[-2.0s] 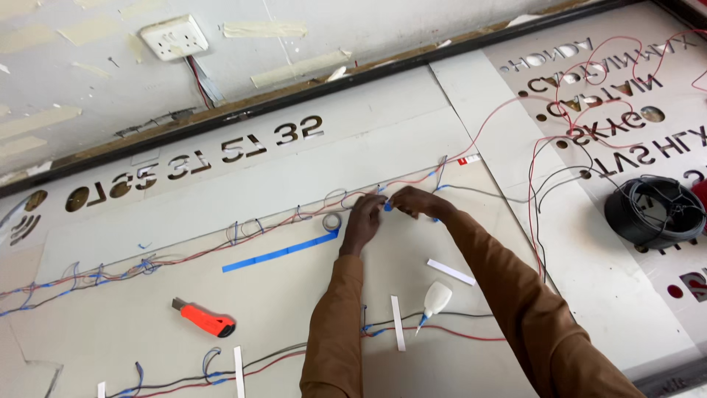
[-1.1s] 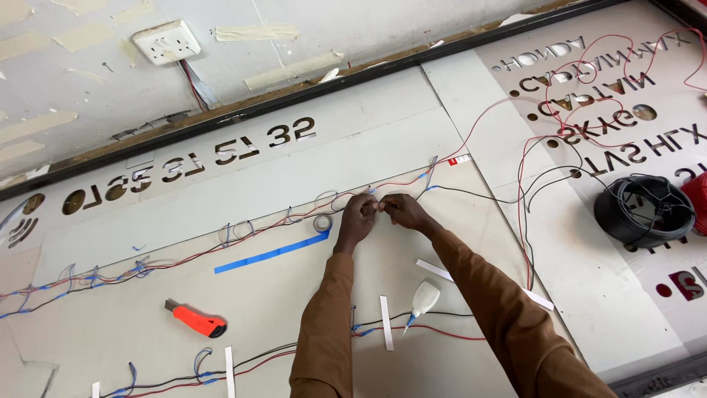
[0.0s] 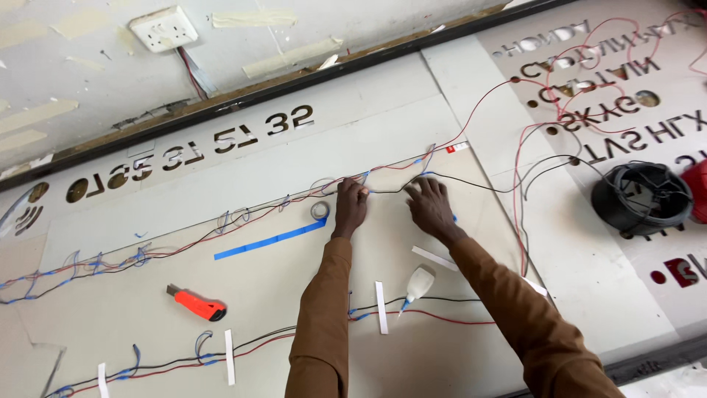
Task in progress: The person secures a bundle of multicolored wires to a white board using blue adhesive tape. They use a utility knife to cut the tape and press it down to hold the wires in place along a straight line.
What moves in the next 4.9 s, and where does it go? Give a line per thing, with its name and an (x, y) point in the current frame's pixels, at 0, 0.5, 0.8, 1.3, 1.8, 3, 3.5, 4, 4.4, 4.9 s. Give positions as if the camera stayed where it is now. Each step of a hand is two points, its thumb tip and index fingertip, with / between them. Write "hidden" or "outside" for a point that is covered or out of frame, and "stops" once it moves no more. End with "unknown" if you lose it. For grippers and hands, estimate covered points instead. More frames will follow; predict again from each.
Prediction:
piece of blue tape: (236, 251) (236, 251) (236, 251) (236, 251) (236, 251) (235, 254) (231, 253) (276, 216) (310, 239) (350, 242)
left hand: (373, 186)/(371, 190) (398, 216)/(403, 199) (358, 244)/(365, 237) (205, 278)/(207, 262) (211, 275)/(202, 266) (210, 273)/(204, 265) (209, 272)/(202, 265) (213, 262)/(204, 253) (280, 244)/(280, 227) (336, 238)/(337, 232)
right hand: (406, 204)/(402, 190) (406, 186)/(391, 196) (344, 205)/(334, 210) (276, 256)/(271, 255) (203, 262)/(197, 264) (212, 260)/(206, 259) (206, 256)/(202, 259) (246, 203)/(244, 208) (288, 230)/(284, 225) (342, 231)/(331, 223)

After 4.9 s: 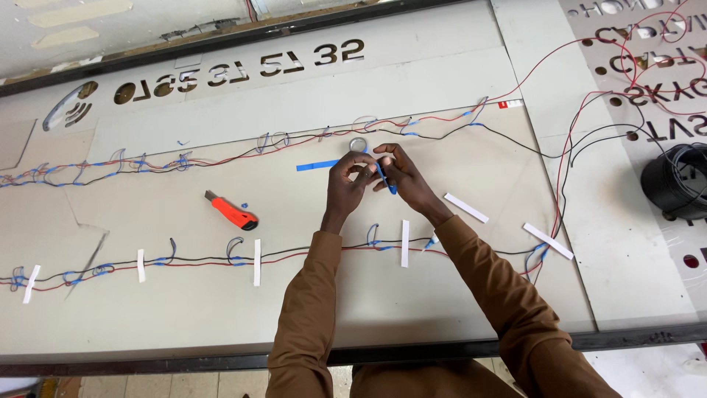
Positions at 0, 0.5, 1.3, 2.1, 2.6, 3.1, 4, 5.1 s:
piece of blue tape: (386, 177) (397, 160) (382, 152) (386, 149) (378, 117) (376, 127) (382, 131) (384, 131)
left hand: (377, 164)/(380, 158) (377, 129)/(380, 124) (378, 124)/(382, 115) (381, 125)/(388, 123) (388, 127)/(385, 133) (387, 125)/(384, 129) (385, 134)/(386, 131) (381, 131)/(386, 132)
right hand: (384, 159)/(374, 151) (394, 149)/(391, 151) (372, 123)/(371, 124) (375, 133)/(374, 141) (380, 89)/(369, 103) (364, 124)/(366, 122) (384, 128)/(386, 99) (380, 121)/(375, 119)

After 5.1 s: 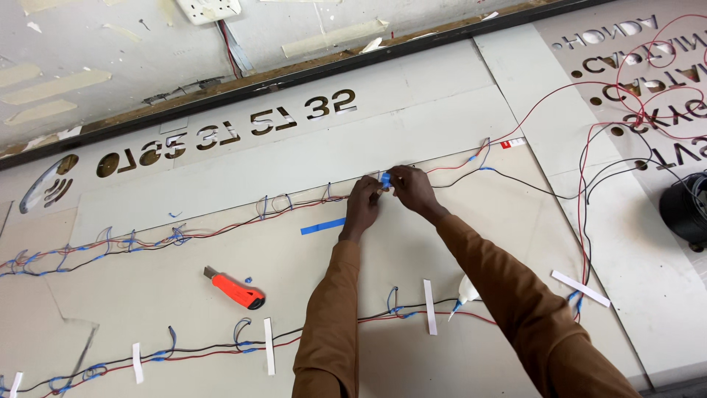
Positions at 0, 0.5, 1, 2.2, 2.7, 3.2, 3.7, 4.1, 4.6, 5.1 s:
piece of blue tape: (386, 179) (390, 179) (394, 176) (392, 197) (391, 194) (388, 177) (391, 193) (389, 192) (389, 184) (394, 195)
right hand: (384, 176)/(378, 174) (389, 176)/(395, 172) (389, 165)/(392, 166) (394, 201)/(375, 180) (384, 189)/(381, 185) (386, 177)/(383, 182) (400, 199)/(380, 170) (391, 194)/(380, 186) (385, 188)/(384, 190) (387, 192)/(384, 170)

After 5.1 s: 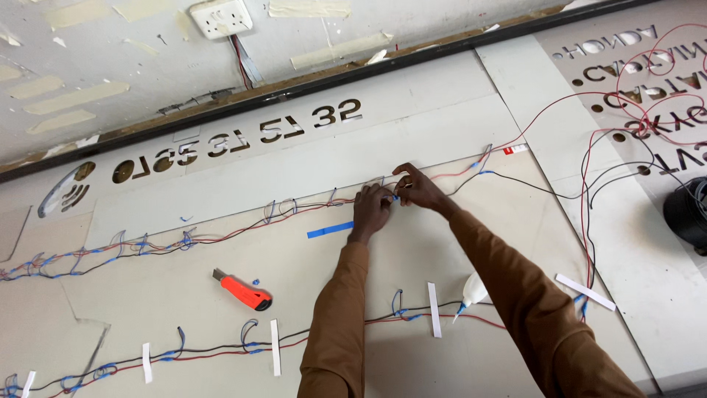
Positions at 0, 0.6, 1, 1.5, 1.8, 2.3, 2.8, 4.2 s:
left hand: (395, 197)/(399, 196) (400, 194)/(404, 193) (388, 182)/(389, 189) (380, 189)/(385, 178) (391, 195)/(393, 179) (385, 179)/(385, 182) (392, 193)/(396, 183) (393, 191)/(396, 191)
right hand: (389, 195)/(386, 174) (399, 198)/(388, 183) (392, 198)/(387, 192) (386, 198)/(388, 201) (390, 197)/(391, 204) (386, 198)/(383, 191) (392, 198)/(395, 206) (385, 205)/(389, 211)

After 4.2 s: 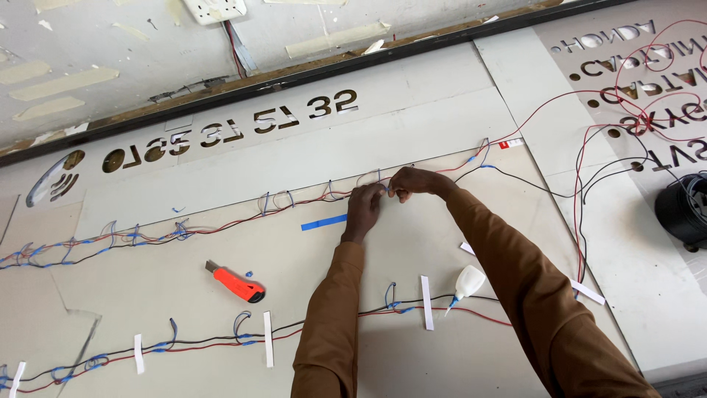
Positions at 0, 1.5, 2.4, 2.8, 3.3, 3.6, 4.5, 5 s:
left hand: (388, 185)/(392, 185) (384, 183)/(390, 184) (385, 185)/(388, 188) (381, 179)/(385, 182) (391, 188)/(392, 190) (339, 194)/(338, 182) (282, 227)/(284, 221) (281, 227)/(282, 221)
right hand: (381, 199)/(384, 205) (373, 189)/(377, 191) (382, 196)/(377, 185) (384, 189)/(382, 184) (384, 191)/(382, 196) (376, 200)/(370, 196) (298, 225)/(291, 225) (297, 226)/(290, 225)

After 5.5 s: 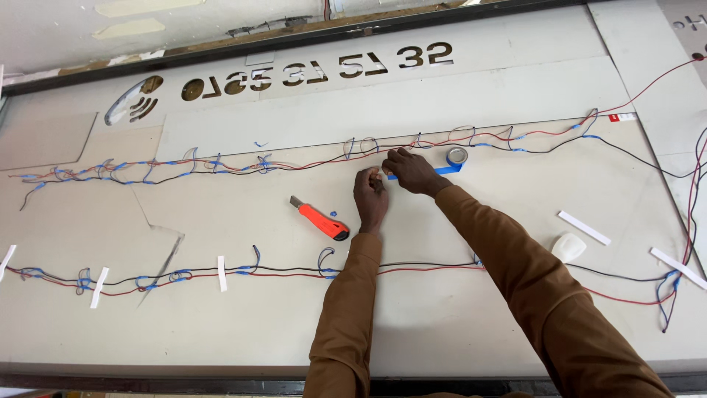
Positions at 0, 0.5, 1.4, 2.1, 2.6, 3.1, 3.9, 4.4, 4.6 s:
piece of blue tape: (394, 177) (397, 177) (465, 143) (468, 187) (484, 147) (453, 142) (459, 145) (449, 140) (451, 146)
left hand: (377, 173)/(380, 164) (378, 172)/(381, 166) (423, 156)/(421, 140) (494, 187)/(487, 186) (466, 128)/(464, 130) (458, 130)/(455, 133) (466, 117)/(464, 122) (455, 126)/(463, 105) (458, 131)/(462, 102)
right hand: (385, 171)/(381, 172) (389, 180)/(373, 173) (468, 143)/(464, 113) (476, 197)/(465, 178) (492, 146)/(488, 151) (455, 139)/(449, 141) (464, 140)/(459, 139) (449, 130)/(444, 132) (450, 129)/(447, 131)

